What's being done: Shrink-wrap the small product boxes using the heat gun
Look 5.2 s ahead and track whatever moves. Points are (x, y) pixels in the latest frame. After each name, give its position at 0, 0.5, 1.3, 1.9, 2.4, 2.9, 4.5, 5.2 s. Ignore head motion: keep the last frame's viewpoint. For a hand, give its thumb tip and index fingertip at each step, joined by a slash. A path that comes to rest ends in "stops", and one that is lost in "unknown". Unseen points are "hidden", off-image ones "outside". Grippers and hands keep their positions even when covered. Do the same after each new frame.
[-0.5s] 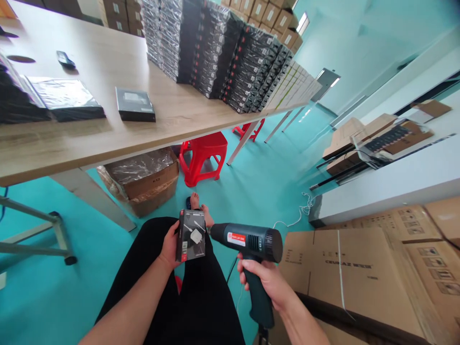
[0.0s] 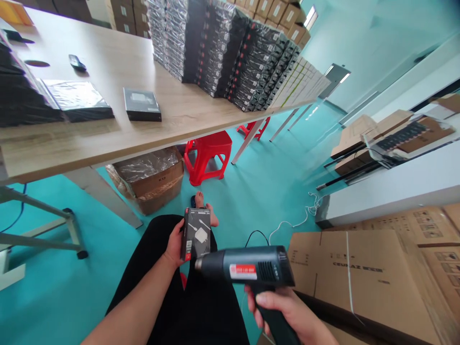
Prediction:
dark teal heat gun: (254, 270) (237, 264) (252, 262) (263, 267) (271, 275) (284, 282) (254, 275) (277, 259)
small black product box in shrink film: (197, 235) (202, 236) (197, 233) (201, 232) (197, 229) (199, 232) (200, 245) (200, 246)
left hand: (187, 221)/(201, 223) (197, 225)/(207, 229) (190, 221)/(201, 223) (189, 220)/(203, 223) (190, 221)/(198, 221) (190, 233)/(192, 230) (194, 232)/(197, 228) unknown
right hand: (257, 291)/(247, 286) (246, 292)/(240, 288) (257, 279)/(248, 278) (257, 290)/(250, 288) (268, 300)/(256, 291) (281, 306)/(268, 298) (261, 302)/(254, 301) (276, 277)/(264, 274)

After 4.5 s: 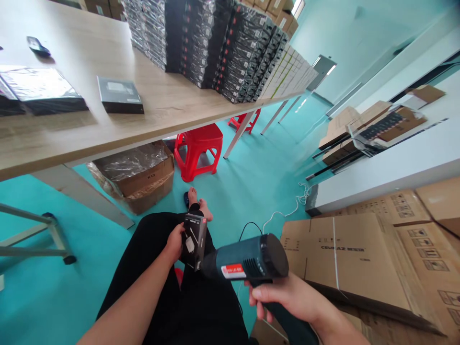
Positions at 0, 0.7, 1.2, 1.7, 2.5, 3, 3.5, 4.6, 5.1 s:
dark teal heat gun: (247, 265) (269, 248) (261, 239) (239, 230) (243, 224) (244, 244) (247, 253) (251, 259) (261, 258)
small black product box in shrink film: (193, 241) (193, 241) (193, 242) (192, 245) (193, 236) (193, 235) (192, 231) (192, 228) (189, 224)
right hand: (254, 291)/(247, 290) (268, 265)/(257, 263) (259, 250)/(249, 250) (242, 255)/(235, 252) (243, 242)/(236, 239) (250, 267)/(244, 265) (242, 281)/(234, 277) (245, 279)/(237, 274) (258, 280)/(247, 273)

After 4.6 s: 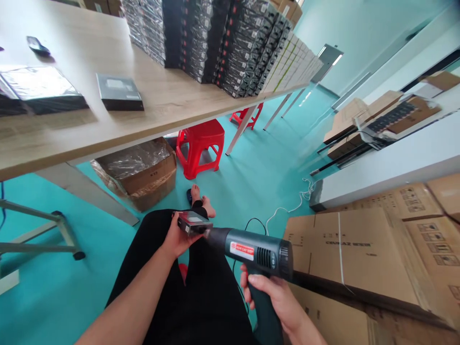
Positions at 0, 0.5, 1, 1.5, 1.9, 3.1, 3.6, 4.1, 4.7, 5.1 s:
dark teal heat gun: (253, 253) (264, 252) (273, 257) (266, 264) (269, 248) (265, 244) (262, 233) (254, 241) (252, 270) (275, 258)
small black product box in shrink film: (194, 223) (191, 220) (191, 221) (192, 224) (199, 237) hidden (197, 241) (196, 238) (193, 233) (204, 228)
left hand: (181, 212)/(196, 212) (183, 215)/(190, 210) (184, 225)/(189, 218) (184, 224)/(188, 221) (193, 230)/(198, 222) unknown
right hand: (248, 272)/(239, 268) (260, 273)/(250, 266) (271, 280)/(259, 274) (264, 288)/(253, 282) (266, 270)/(255, 265) (264, 268)/(254, 265) (261, 253)/(250, 250) (255, 265)/(246, 264) (255, 298)/(246, 294) (273, 282)/(262, 276)

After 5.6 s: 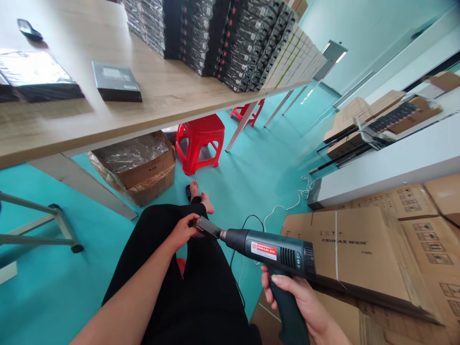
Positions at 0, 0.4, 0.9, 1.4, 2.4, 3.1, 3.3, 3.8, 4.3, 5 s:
dark teal heat gun: (273, 252) (272, 241) (265, 258) (284, 247) (278, 244) (260, 245) (265, 242) (246, 238) (267, 236) (259, 243)
small black product box in shrink film: (206, 228) (197, 230) (184, 219) (198, 231) (208, 226) (203, 227) (206, 228) (195, 225) (209, 226) (203, 225)
left hand: (200, 231)/(203, 223) (191, 225)/(195, 220) (177, 206)/(191, 211) (199, 220)/(203, 221) (201, 230)/(205, 220) (200, 230)/(206, 221) (200, 230)/(207, 222) (198, 231)/(205, 222) (198, 228)/(204, 219) (195, 229)/(203, 219)
right hand: (273, 274)/(263, 269) (269, 264)/(258, 258) (267, 284)/(256, 278) (283, 264)/(272, 258) (279, 262)/(269, 258) (261, 264)/(253, 262) (260, 264)/(252, 262) (251, 262)/(243, 259) (260, 256)/(253, 255) (260, 261)/(253, 259)

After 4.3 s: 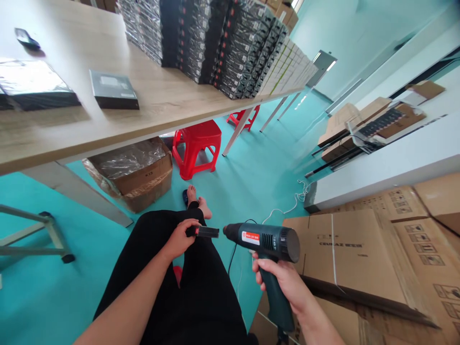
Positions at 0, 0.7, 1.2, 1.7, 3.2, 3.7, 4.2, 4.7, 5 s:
dark teal heat gun: (262, 241) (254, 248) (260, 240) (257, 245) (251, 273) (252, 268) (249, 240) (245, 276) (245, 272)
small black product box in shrink film: (203, 232) (198, 231) (200, 231) (195, 229) (187, 234) (188, 233) (189, 241) (187, 233) (186, 232)
left hand: (192, 234)/(199, 225) (190, 235)/(198, 224) (188, 235)/(195, 224) (186, 234)/(190, 224) (178, 227)/(182, 224) (178, 226)/(181, 224) (183, 228)/(185, 227) (176, 223)/(177, 223) (176, 223)/(176, 223)
right hand: (255, 261)/(248, 260) (255, 267)/(248, 265) (253, 258)/(246, 257) (258, 266)/(250, 262) (252, 302)/(242, 295) (249, 300)/(239, 296) (248, 263)/(239, 260) (250, 307)/(244, 311) (244, 303)/(235, 296)

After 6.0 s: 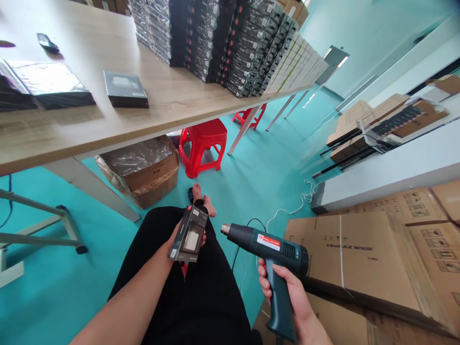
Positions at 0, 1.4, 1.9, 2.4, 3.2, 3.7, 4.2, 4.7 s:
dark teal heat gun: (273, 250) (244, 222) (227, 258) (234, 241) (244, 217) (247, 231) (247, 233) (246, 258)
small black product box in shrink film: (188, 235) (195, 240) (195, 235) (195, 230) (195, 233) (195, 228) (195, 228) (193, 219)
right hand: (271, 265)/(260, 261) (244, 251)/(237, 248) (239, 276)/(236, 277) unknown

